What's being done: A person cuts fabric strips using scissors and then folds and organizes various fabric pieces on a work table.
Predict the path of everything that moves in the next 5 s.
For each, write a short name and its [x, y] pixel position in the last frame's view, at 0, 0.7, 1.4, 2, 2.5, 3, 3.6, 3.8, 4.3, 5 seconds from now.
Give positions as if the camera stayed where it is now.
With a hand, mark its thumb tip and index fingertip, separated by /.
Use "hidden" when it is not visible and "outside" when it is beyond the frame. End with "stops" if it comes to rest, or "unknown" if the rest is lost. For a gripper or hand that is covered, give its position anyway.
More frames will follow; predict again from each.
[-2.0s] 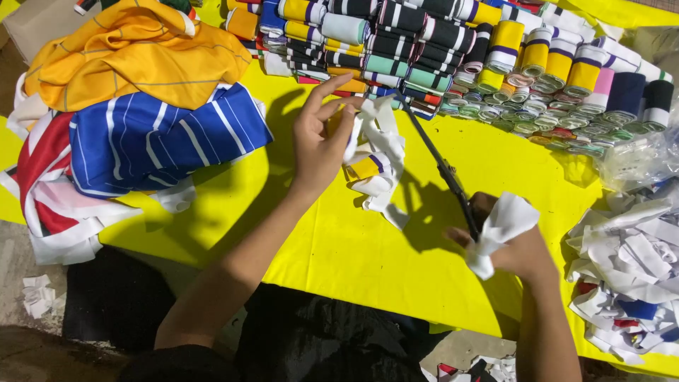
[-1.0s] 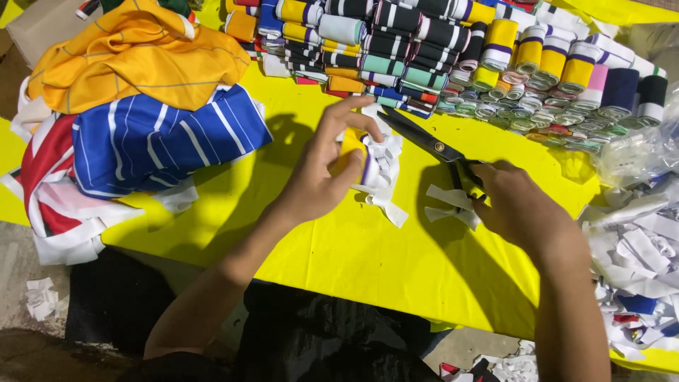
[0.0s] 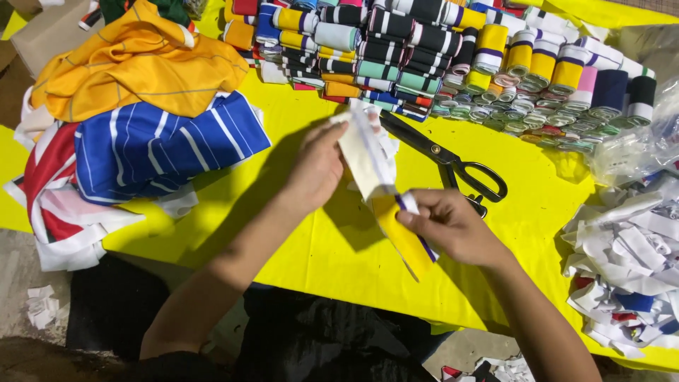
yellow fabric strip with purple and white edge: [386, 196] [394, 169] [388, 159] [409, 171] [408, 172] [390, 161] [375, 142] [379, 147] [374, 144] [383, 186]
left hand: [351, 117]/[361, 107] [380, 132]/[391, 126] [394, 158]/[387, 135] [396, 149]/[417, 135] [407, 159]/[402, 193] [378, 126]/[396, 139] [337, 56]/[369, 51] [340, 60]/[369, 52] [343, 52]/[377, 45] [386, 134]/[398, 146]
right hand: [401, 218]/[394, 229] [415, 152]/[411, 174] [403, 166]/[408, 160] [414, 160]/[410, 161] [406, 162]/[403, 166] [383, 181]/[387, 184] [400, 222]/[386, 234] [398, 228]/[391, 229] [394, 232]/[401, 219] [411, 141]/[421, 131]

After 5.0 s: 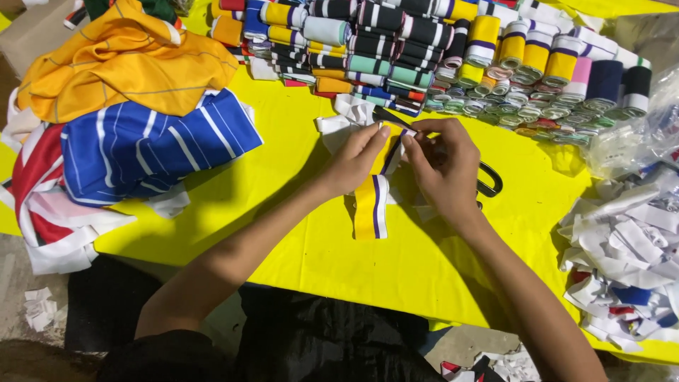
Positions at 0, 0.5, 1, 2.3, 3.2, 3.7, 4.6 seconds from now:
left hand: [379, 130]/[393, 141] [387, 128]/[409, 113] [395, 145]/[403, 126] [386, 138]/[392, 109] [388, 146]/[391, 129] [379, 144]/[388, 129] [382, 143]/[386, 110]
right hand: [405, 137]/[415, 126] [400, 133]/[413, 116] [405, 133]/[408, 125] [397, 140]/[413, 120] [397, 140]/[401, 129] [397, 140]/[397, 133] [396, 141]/[396, 120]

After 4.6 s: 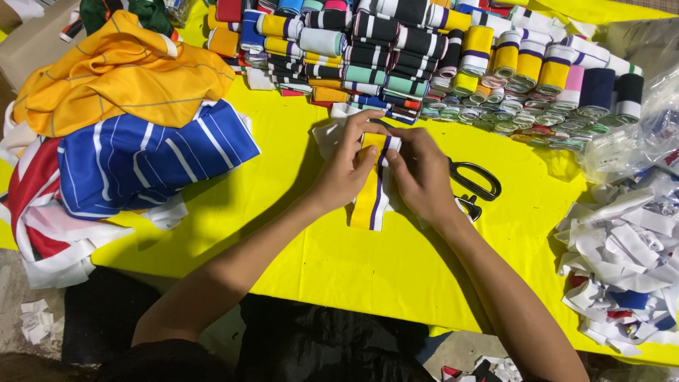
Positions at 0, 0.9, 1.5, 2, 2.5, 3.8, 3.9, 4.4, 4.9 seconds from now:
yellow fabric strip with purple and white edge: [373, 178] [378, 175] [378, 169] [381, 169] [381, 169] [381, 165] [382, 164] [385, 155] [386, 155]
left hand: [377, 151]/[381, 118] [384, 155]/[383, 132] [376, 145]/[380, 135] [383, 149]/[385, 128] [385, 148]/[387, 134] [373, 147]/[383, 134] [374, 148]/[384, 136] [381, 146]/[384, 122] [385, 149]/[389, 133]

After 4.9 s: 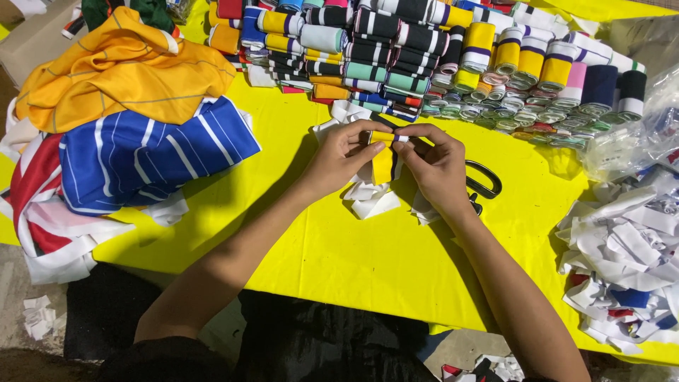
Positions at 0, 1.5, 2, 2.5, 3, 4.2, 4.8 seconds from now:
left hand: [385, 146]/[390, 130] [380, 143]/[382, 120] [381, 141]/[388, 127] [386, 145]/[384, 136] [394, 152]/[382, 160] [381, 145]/[382, 132] [381, 141]/[385, 137]
right hand: [396, 146]/[395, 129] [397, 150]/[400, 129] [392, 152]/[397, 132] [399, 144]/[400, 125] [398, 142]/[396, 127] [390, 147]/[388, 149] [394, 142]/[390, 144]

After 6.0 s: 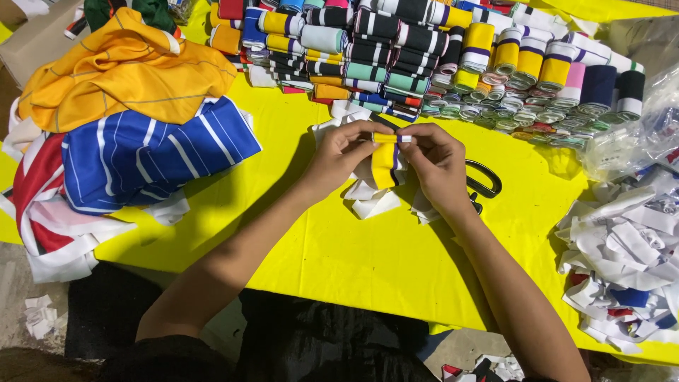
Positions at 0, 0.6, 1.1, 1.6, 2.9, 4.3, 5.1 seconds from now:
left hand: [380, 141]/[389, 133] [387, 151]/[391, 123] [379, 138]/[392, 131] [381, 141]/[392, 128] [388, 142]/[383, 151] [374, 144]/[385, 140] [391, 152]/[386, 119]
right hand: [403, 142]/[398, 131] [400, 146]/[400, 124] [405, 137]/[403, 118] [405, 137]/[403, 117] [399, 146]/[395, 134] [402, 151]/[398, 147] [399, 145]/[399, 134]

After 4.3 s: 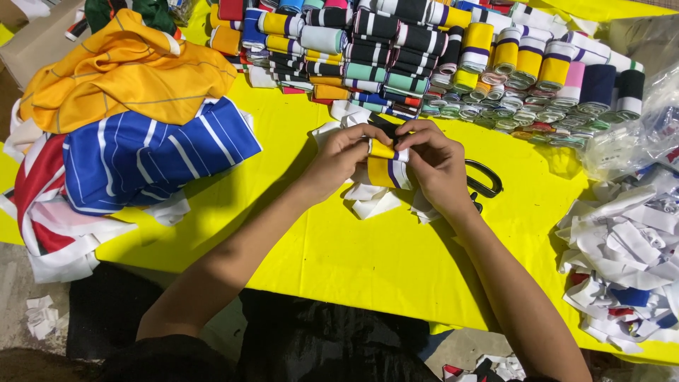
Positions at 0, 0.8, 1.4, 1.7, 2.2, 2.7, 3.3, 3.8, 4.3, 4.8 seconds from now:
yellow fabric strip with purple and white edge: [388, 163] [391, 150] [389, 155] [389, 152] [391, 145] [391, 143] [390, 146] [389, 141] stops
left hand: [374, 144]/[385, 140] [391, 152]/[386, 119] [375, 139]/[391, 134] [386, 151]/[391, 128] [392, 156]/[390, 138] [384, 149]/[385, 129] [374, 131]/[387, 129] [386, 146]/[386, 123] [386, 148]/[386, 128] [387, 151]/[388, 136]
right hand: [402, 151]/[398, 147] [399, 146]/[399, 135] [413, 148]/[401, 139] [400, 150]/[400, 123] [399, 149]/[395, 134] [403, 146]/[396, 131] [407, 144]/[396, 134] [399, 148]/[397, 123] [394, 151]/[393, 126] [397, 149]/[396, 133]

